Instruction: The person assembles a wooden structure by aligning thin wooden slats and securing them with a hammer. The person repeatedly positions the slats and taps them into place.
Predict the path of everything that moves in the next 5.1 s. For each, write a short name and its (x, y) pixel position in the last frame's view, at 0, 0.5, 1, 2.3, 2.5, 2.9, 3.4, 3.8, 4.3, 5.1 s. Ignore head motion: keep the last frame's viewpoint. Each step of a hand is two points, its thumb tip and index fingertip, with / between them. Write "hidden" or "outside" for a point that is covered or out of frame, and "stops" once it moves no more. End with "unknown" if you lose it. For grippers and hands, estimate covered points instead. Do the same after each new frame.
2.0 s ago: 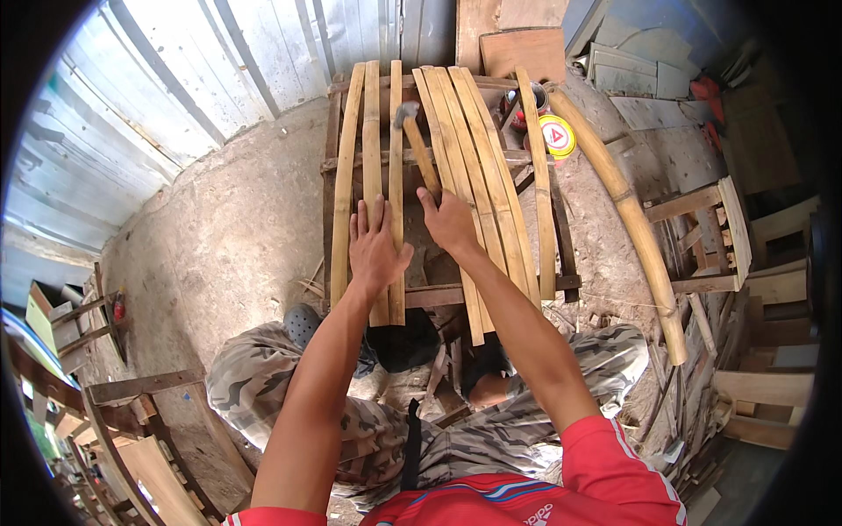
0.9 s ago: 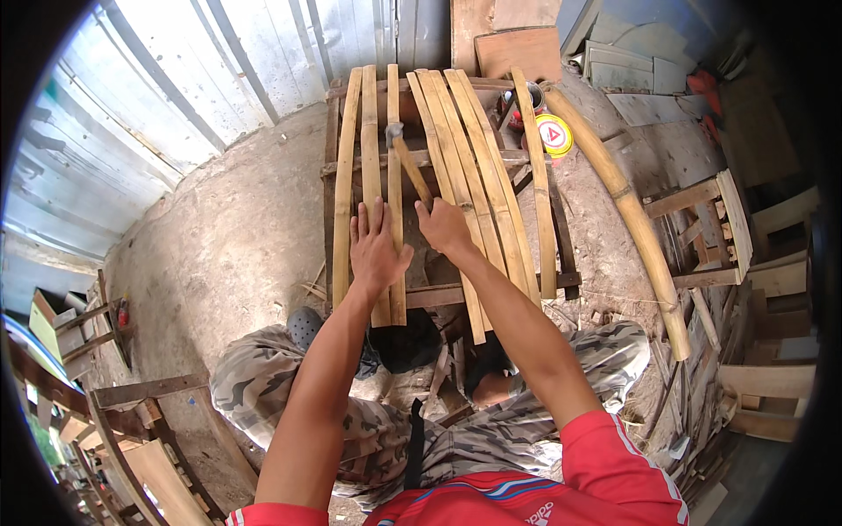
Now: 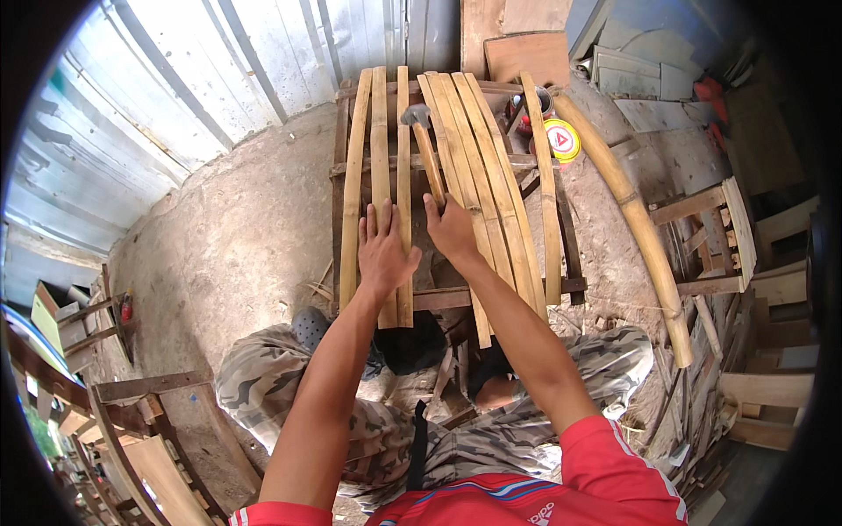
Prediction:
claw hammer with wooden handle: (425, 149) (427, 149) (419, 168) (583, 201) (593, 216) (591, 223) (595, 227) (564, 218) (543, 209) (499, 196)
wooden frame with nailed slats: (447, 163) (447, 163) (447, 163) (447, 163) (447, 163) (440, 166) (425, 165) (398, 168) (384, 169) (385, 170)
narrow bamboo slat: (451, 188) (451, 188) (451, 188) (451, 188) (451, 188) (451, 188) (451, 188) (451, 188) (451, 188) (396, 215)
bamboo slat: (547, 184) (547, 184) (547, 184) (547, 184) (547, 184) (547, 184) (547, 184) (547, 184) (547, 184) (491, 182)
left hand: (415, 249)/(394, 204) (415, 250)/(393, 205) (415, 248)/(393, 204) (375, 250)/(358, 226) (358, 255)/(328, 238) (368, 256)/(345, 263) (361, 252)/(346, 264) (323, 267)/(311, 278) (318, 272)/(293, 264) (427, 242)/(382, 233)
right hand: (426, 201)/(441, 215) (427, 195)/(443, 210) (426, 203)/(441, 219) (568, 233)/(581, 244) (574, 236)/(582, 252) (564, 249)/(572, 256) (565, 252)/(571, 253) (537, 246)/(542, 247) (527, 249)/(534, 251) (489, 244)/(501, 237)

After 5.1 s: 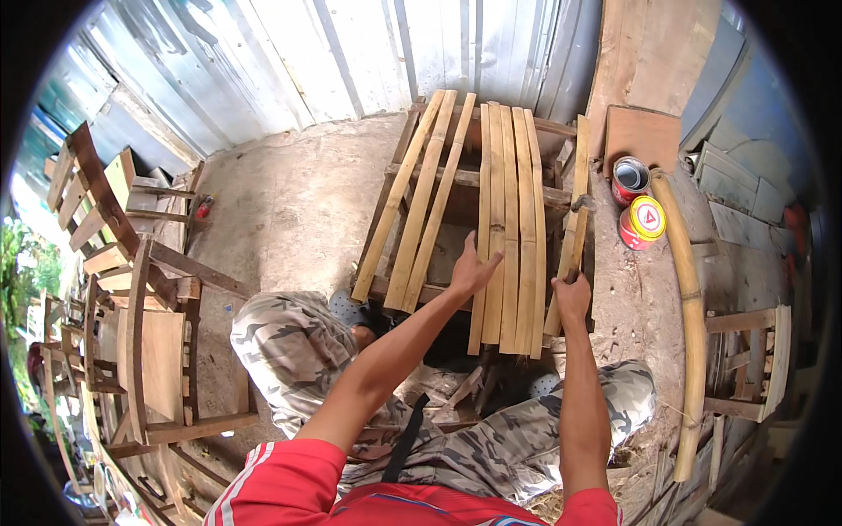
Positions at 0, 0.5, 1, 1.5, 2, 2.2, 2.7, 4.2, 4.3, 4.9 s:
claw hammer with wooden handle: (578, 239) (559, 239) (567, 250) (577, 253) (581, 251) (587, 249) (588, 235) (486, 269) (490, 270) (497, 263)
narrow bamboo slat: (484, 224) (481, 215) (494, 217) (513, 220) (513, 220) (515, 221) (512, 221) (470, 205) stops
bunch of bamboo slats: (517, 226) (523, 221) (534, 224) (546, 226) stops
bamboo slat: (575, 224) (550, 224) (559, 229) (575, 234) stops
left hand: (503, 254)/(467, 232) (500, 239)/(496, 234) (514, 243)/(510, 232) (526, 239)/(526, 242) (522, 237)/(528, 243) (528, 241)/(531, 248) (514, 241)/(513, 247) (473, 222)/(474, 221) stops
right hand: (554, 278)/(566, 277) (546, 286)/(553, 282) (556, 297)/(562, 296) (564, 299)/(579, 277) (566, 296)/(574, 285) (570, 293)/(578, 293) (574, 280)/(580, 277) (457, 315)/(467, 307) (457, 315)/(467, 306) (457, 306)/(465, 299)

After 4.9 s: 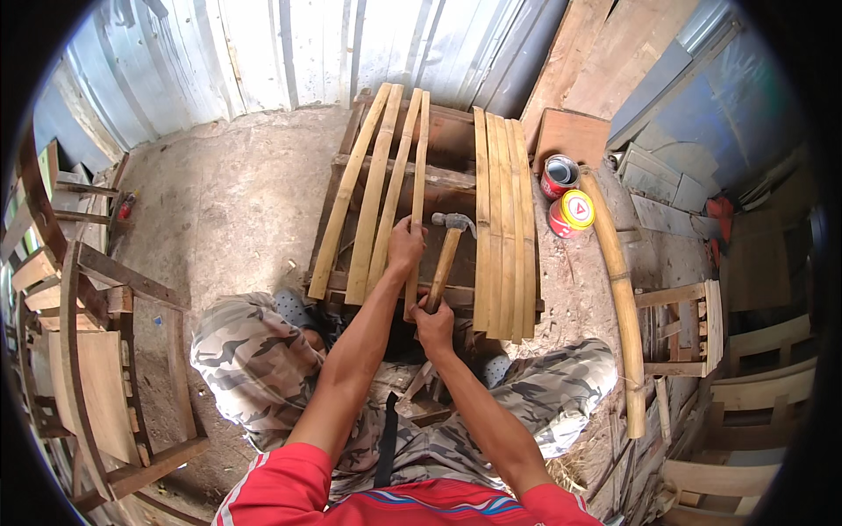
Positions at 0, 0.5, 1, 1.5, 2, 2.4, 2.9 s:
claw hammer with wooden handle: (446, 259) (435, 259) (439, 260) (439, 259) (433, 259) (415, 269) (414, 268)
left hand: (416, 219)/(420, 221) (410, 225)/(414, 219) (409, 233)/(411, 216) (399, 264)/(399, 234) (398, 277)/(397, 248) (398, 277)/(397, 253) (398, 277)/(397, 256)
right hand: (409, 304)/(415, 297) (405, 304)/(410, 294) (404, 304)/(411, 293) (407, 305)/(411, 295) (404, 307)/(409, 288) (399, 321)/(406, 302) (399, 319)/(410, 314)

